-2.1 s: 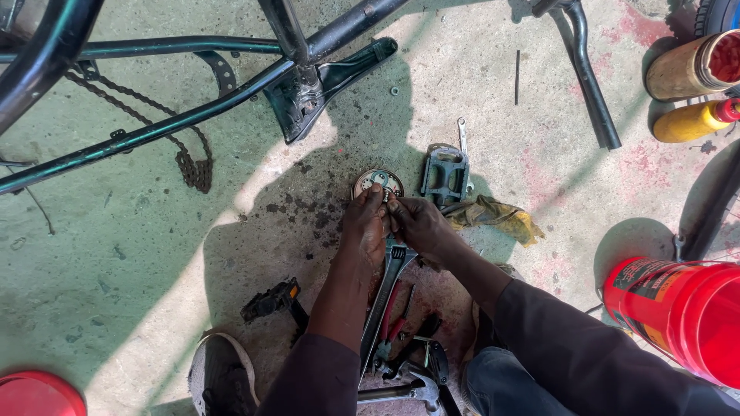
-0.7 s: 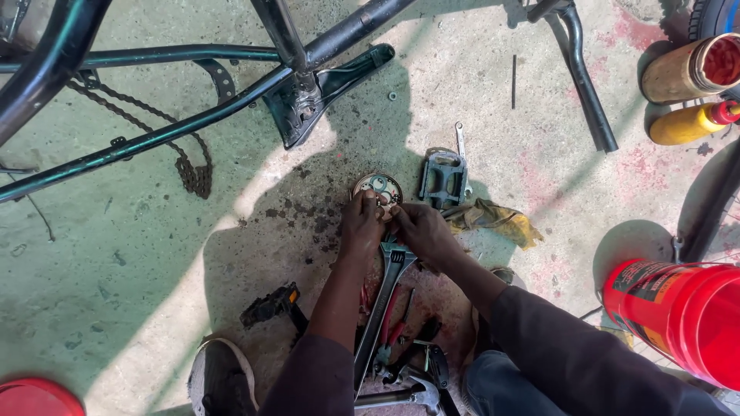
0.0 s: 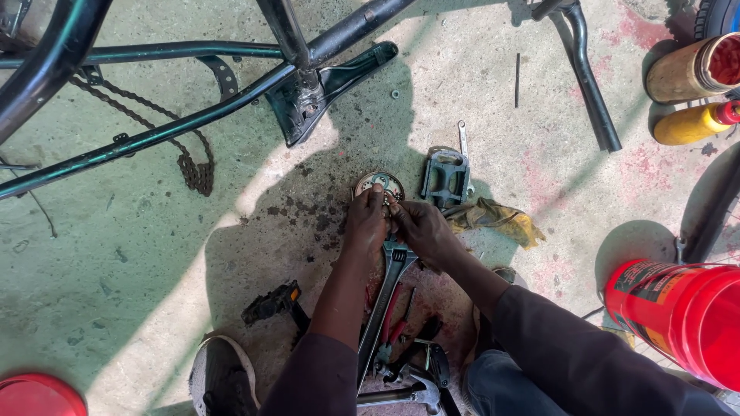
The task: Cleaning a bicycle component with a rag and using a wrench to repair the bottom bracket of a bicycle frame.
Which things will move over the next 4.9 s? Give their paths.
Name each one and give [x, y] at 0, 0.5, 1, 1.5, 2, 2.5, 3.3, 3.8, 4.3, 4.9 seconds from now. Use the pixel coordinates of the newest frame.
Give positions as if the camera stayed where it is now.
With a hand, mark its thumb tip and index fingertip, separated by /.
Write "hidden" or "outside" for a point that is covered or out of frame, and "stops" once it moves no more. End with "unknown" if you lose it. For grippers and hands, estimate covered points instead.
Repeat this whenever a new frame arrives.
small metal bearing ring: [387, 199] [389, 199] [395, 204] [392, 181] [378, 65] hidden [429, 381] [262, 216] [259, 222] [324, 255]
thin metal pick: hidden hidden hidden [430, 153] outside hidden hidden [412, 193] [418, 240] [424, 280]
left hand: [375, 185]/[396, 199] [376, 187]/[396, 195] [381, 192]/[397, 201] [377, 173]/[379, 157] [411, 107]/[387, 15] unknown
right hand: [397, 201]/[392, 233] [394, 203]/[394, 235] [399, 211]/[399, 238] [446, 176]/[422, 166] [439, 71]/[422, 123] unknown

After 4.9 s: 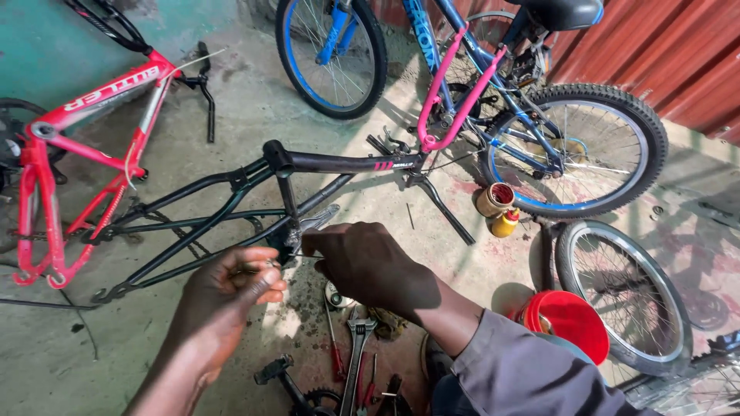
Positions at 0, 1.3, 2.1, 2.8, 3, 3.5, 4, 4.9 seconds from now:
small metal bearing ring: [274, 265] hidden [269, 264] [267, 259] [271, 261] [267, 262] [257, 253] [263, 247]
thin metal pick: [308, 257] hidden [297, 260] [289, 254] [279, 268] [279, 265] [274, 255] [276, 249]
left hand: [274, 278]/[274, 260] [255, 248]/[257, 230] [265, 275]/[270, 255] [263, 274]/[270, 250] [264, 271]/[270, 248] [260, 273]/[265, 246] [252, 268]/[257, 240] [260, 261]/[258, 241]
right hand: [320, 262]/[314, 251] [424, 173]/[412, 167] [313, 264]/[303, 262] [314, 268]/[302, 261] [298, 278]/[293, 275] [303, 274]/[293, 264] [298, 266]/[292, 259] [296, 257]/[296, 253]

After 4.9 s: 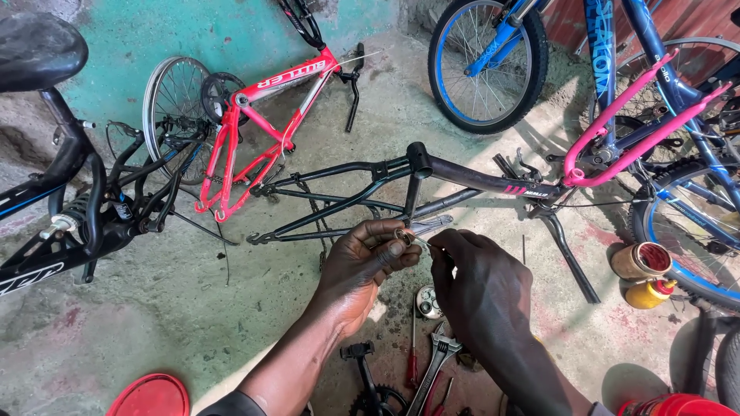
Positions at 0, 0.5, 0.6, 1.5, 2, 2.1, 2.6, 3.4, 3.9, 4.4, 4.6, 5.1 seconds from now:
small metal bearing ring: [405, 237] [404, 237] [404, 239] [407, 236] [405, 234] [408, 234] [413, 227] [416, 228] [417, 230] [414, 229] [417, 228] [409, 224]
thin metal pick: [421, 243] [419, 241] [420, 245] [419, 242] [416, 236] [418, 234] [423, 230] stops
left hand: [400, 249]/[399, 229] [404, 254]/[398, 231] [403, 252]/[397, 230] [402, 248]/[405, 229] [397, 239]/[406, 226] [398, 237]/[407, 224] [410, 234]/[413, 220] [406, 231]/[417, 216] [415, 243]/[419, 220] [414, 244]/[418, 218] [418, 243]/[419, 214] [411, 234]/[414, 215]
right hand: [439, 256]/[438, 251] [434, 254]/[436, 253] [433, 255]/[435, 255] [434, 258]/[431, 249] [438, 254]/[431, 240] [439, 251]/[435, 239] [444, 250]/[442, 237] [453, 249]/[447, 235] [448, 252]/[441, 238] [447, 246]/[441, 236] [446, 244]/[446, 238] [454, 250]/[448, 237]

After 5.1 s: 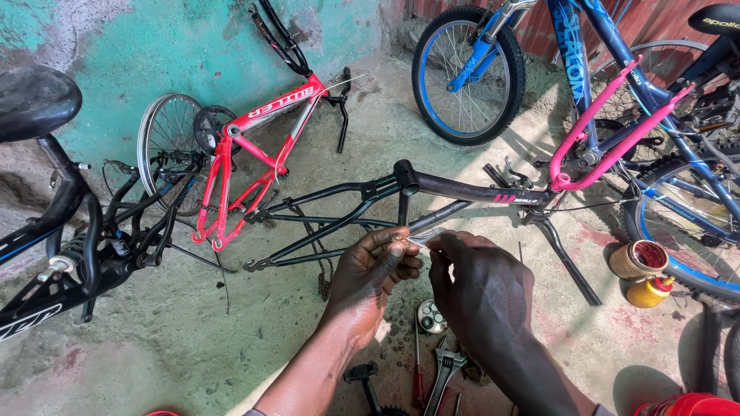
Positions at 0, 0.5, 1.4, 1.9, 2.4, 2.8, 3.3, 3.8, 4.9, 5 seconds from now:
left hand: [403, 249]/[405, 231] [401, 247]/[409, 231] [413, 264]/[401, 232] [412, 260]/[406, 234] [407, 254]/[406, 233] [407, 254]/[407, 234] [406, 256]/[407, 235] [405, 258]/[410, 236] [397, 250]/[406, 233] [397, 250]/[407, 234]
right hand: [443, 262]/[436, 249] [441, 263]/[436, 250] [435, 264]/[435, 259] [430, 261]/[433, 259] [429, 261]/[434, 261] [428, 260]/[433, 262] [428, 261]/[431, 261] [434, 263]/[434, 260] [426, 259]/[432, 265] [427, 258]/[432, 266]

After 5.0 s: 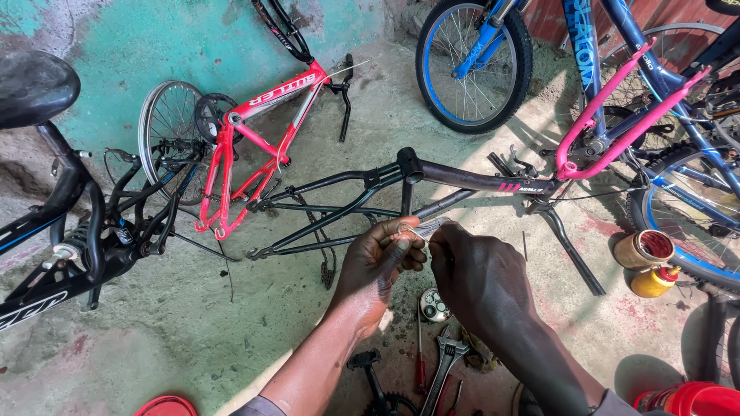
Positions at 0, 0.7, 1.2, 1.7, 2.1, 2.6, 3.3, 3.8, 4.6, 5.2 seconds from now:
right hand: [434, 247]/[439, 254] [439, 249]/[444, 262] [441, 242]/[437, 265] [439, 229]/[454, 259] [438, 241]/[440, 255] [437, 243]/[439, 250] [433, 245]/[440, 251] [430, 239]/[441, 256] [437, 245]/[438, 249] [435, 233]/[438, 241]

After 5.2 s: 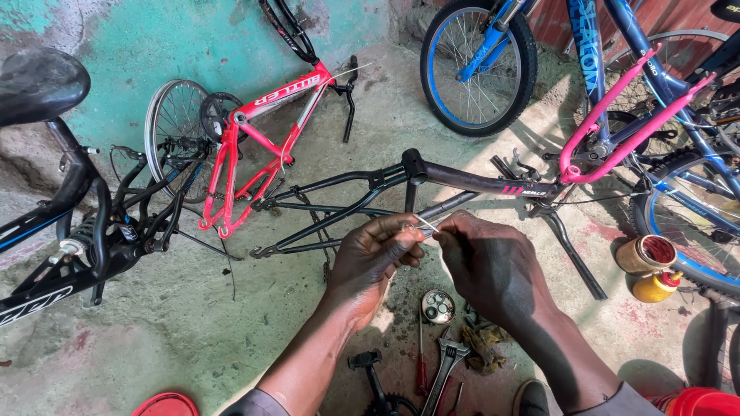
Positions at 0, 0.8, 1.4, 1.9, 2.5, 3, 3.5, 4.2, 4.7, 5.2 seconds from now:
thin metal pick: [427, 224] [419, 234] stops
right hand: [439, 236]/[441, 244] [431, 247]/[440, 248] [434, 246]/[439, 257] [436, 244]/[442, 258] [436, 249]/[438, 257] [442, 248]/[444, 252] [435, 246]/[441, 253] [436, 248]/[440, 254] [441, 249]/[444, 253] [443, 252]/[445, 256]

